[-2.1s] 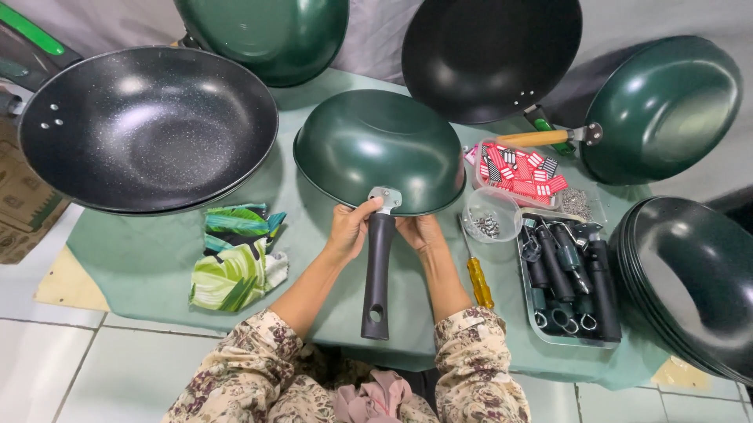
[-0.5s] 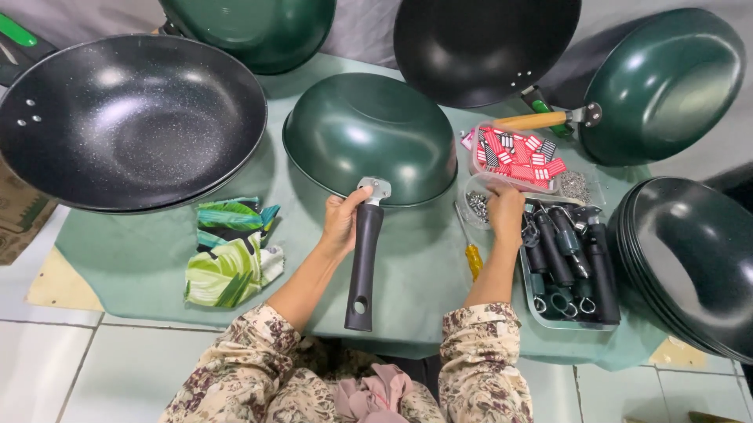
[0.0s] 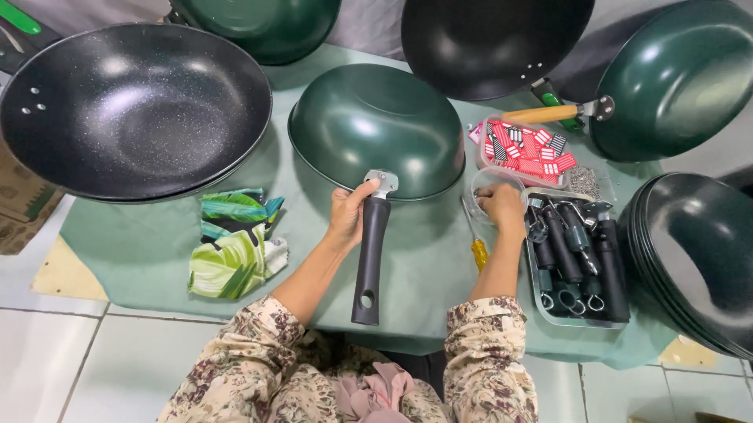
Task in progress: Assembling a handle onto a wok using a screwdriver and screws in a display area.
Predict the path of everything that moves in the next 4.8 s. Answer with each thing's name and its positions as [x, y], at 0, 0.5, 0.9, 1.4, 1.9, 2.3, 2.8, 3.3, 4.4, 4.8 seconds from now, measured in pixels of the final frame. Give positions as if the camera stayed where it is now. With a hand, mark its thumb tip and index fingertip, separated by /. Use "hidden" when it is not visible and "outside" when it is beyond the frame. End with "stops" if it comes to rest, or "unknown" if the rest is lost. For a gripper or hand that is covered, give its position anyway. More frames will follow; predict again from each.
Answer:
right hand: [480, 202]/[479, 195] [480, 204]/[481, 199] [492, 202]/[491, 201] [483, 196]/[481, 190] [503, 190]/[494, 184] [485, 196]/[484, 193] [497, 174]/[501, 175] [390, 188]/[393, 190] [382, 189]/[385, 187] [382, 192]/[384, 186]

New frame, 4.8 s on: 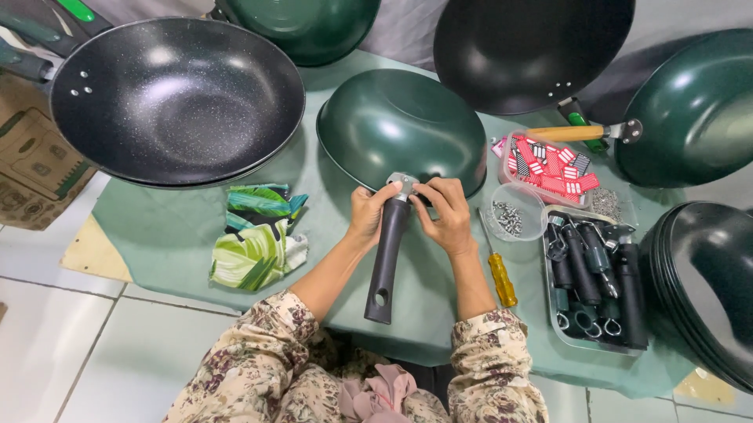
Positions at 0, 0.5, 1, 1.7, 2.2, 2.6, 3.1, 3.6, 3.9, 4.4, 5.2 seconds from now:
dark wok handle with metal bracket: [387, 250] [387, 251] [386, 250] [385, 250] [385, 251] [386, 250] [386, 251] [386, 252] [390, 253] [390, 252] [404, 250]
right hand: [412, 193]/[415, 187] [413, 193]/[415, 189] [412, 194]/[415, 187] [408, 197]/[419, 184] [422, 198]/[415, 190] [438, 201]/[421, 193] [442, 199]/[420, 191] [445, 198]/[422, 193] [434, 195]/[422, 192] [420, 196]/[424, 191] [429, 191]/[434, 186]

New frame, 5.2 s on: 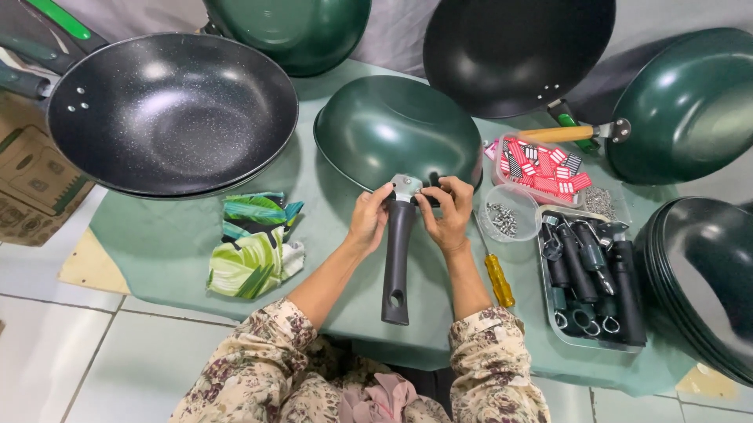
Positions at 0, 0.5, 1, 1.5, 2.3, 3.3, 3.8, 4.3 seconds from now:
dark wok handle with metal bracket: [398, 253] [406, 256] [405, 254] [405, 255] [405, 253] [405, 258] [393, 249] [417, 268]
small silver screw: hidden hidden hidden hidden hidden [517, 194] [426, 251] hidden
left hand: [396, 184]/[387, 201] [398, 190]/[395, 202] [395, 190]/[397, 198] [396, 192]/[396, 198] [397, 189]/[398, 196] [395, 196]/[395, 196] [385, 189]/[384, 187] [405, 201]/[404, 200]
right hand: [420, 194]/[424, 188] [417, 198]/[428, 185] [421, 192]/[427, 191] [504, 200]/[504, 197] [513, 209]/[502, 205] [519, 193]/[523, 195] [427, 252]/[425, 249] [399, 198]/[405, 178]

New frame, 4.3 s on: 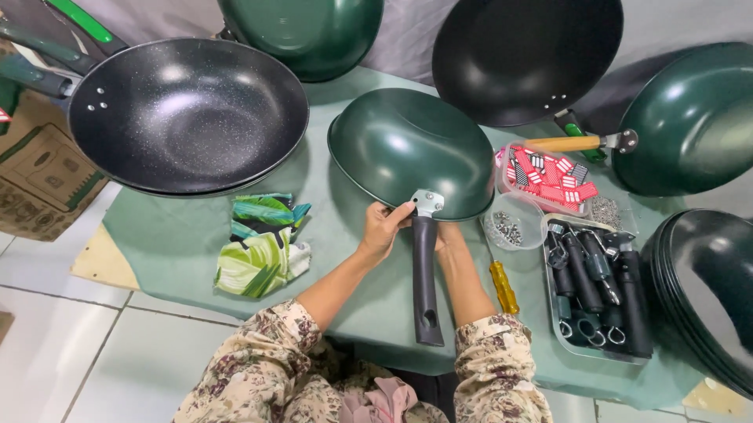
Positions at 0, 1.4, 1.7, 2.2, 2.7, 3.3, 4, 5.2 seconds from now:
dark wok handle with metal bracket: [425, 269] [413, 267] [405, 262] [400, 255] [400, 254] [400, 257] [406, 260] [411, 275]
left hand: [414, 203]/[413, 202] [407, 203]/[404, 202] [399, 202]/[396, 202] [396, 194]/[392, 195] [397, 193]/[393, 191] [395, 197]/[393, 199] [395, 204]/[396, 206] [401, 210]/[400, 217]
right hand: [408, 200]/[414, 181] [384, 212]/[383, 205] [409, 215]/[408, 211] [510, 202]/[509, 196] [524, 215]/[515, 208] [508, 216]/[510, 212] [510, 213]/[514, 211] [401, 212]/[404, 212]

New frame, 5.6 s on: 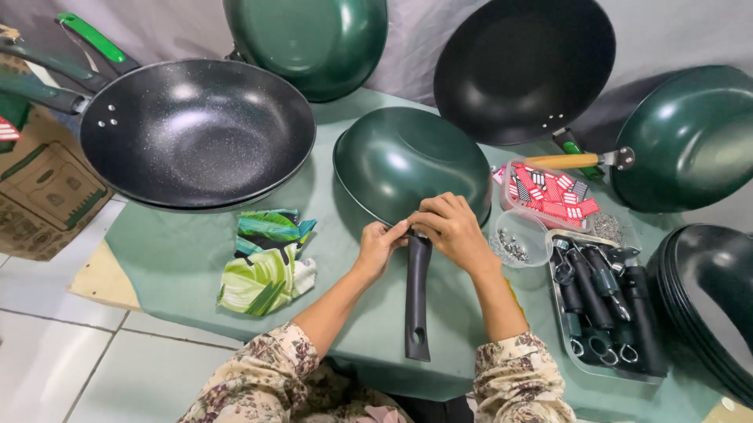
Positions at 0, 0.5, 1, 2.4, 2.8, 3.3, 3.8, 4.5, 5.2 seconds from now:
right hand: [412, 222]/[414, 221] [412, 219]/[420, 218] [410, 218]/[416, 218] [411, 219]/[416, 217] [424, 214]/[415, 219] [435, 215]/[409, 212] [437, 216]/[417, 224] [436, 214]/[411, 216] [455, 254]/[453, 251]

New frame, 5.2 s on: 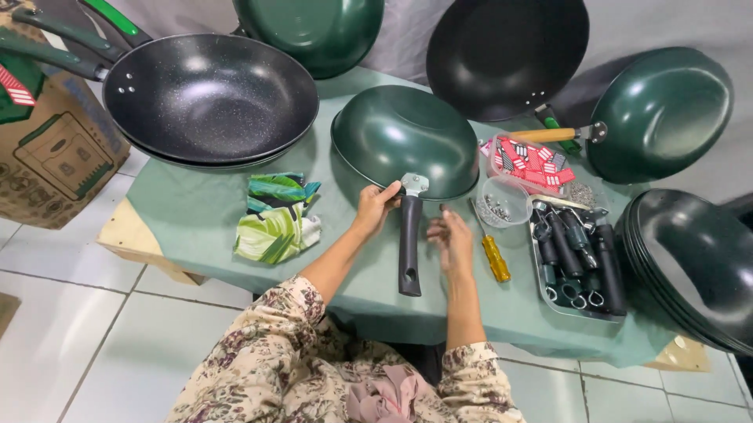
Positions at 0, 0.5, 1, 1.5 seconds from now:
green wok with black interior: [405, 141] [424, 159] [461, 159] [401, 167]
dark wok handle with metal bracket: [409, 237] [417, 264] [338, 189] [244, 194]
left hand: [399, 185]/[398, 191] [382, 222]/[370, 216] [388, 191]/[390, 160] [345, 211]/[324, 179]
right hand: [445, 211]/[443, 210] [456, 200]/[453, 207] [440, 137]/[433, 143] [503, 228]/[499, 221]

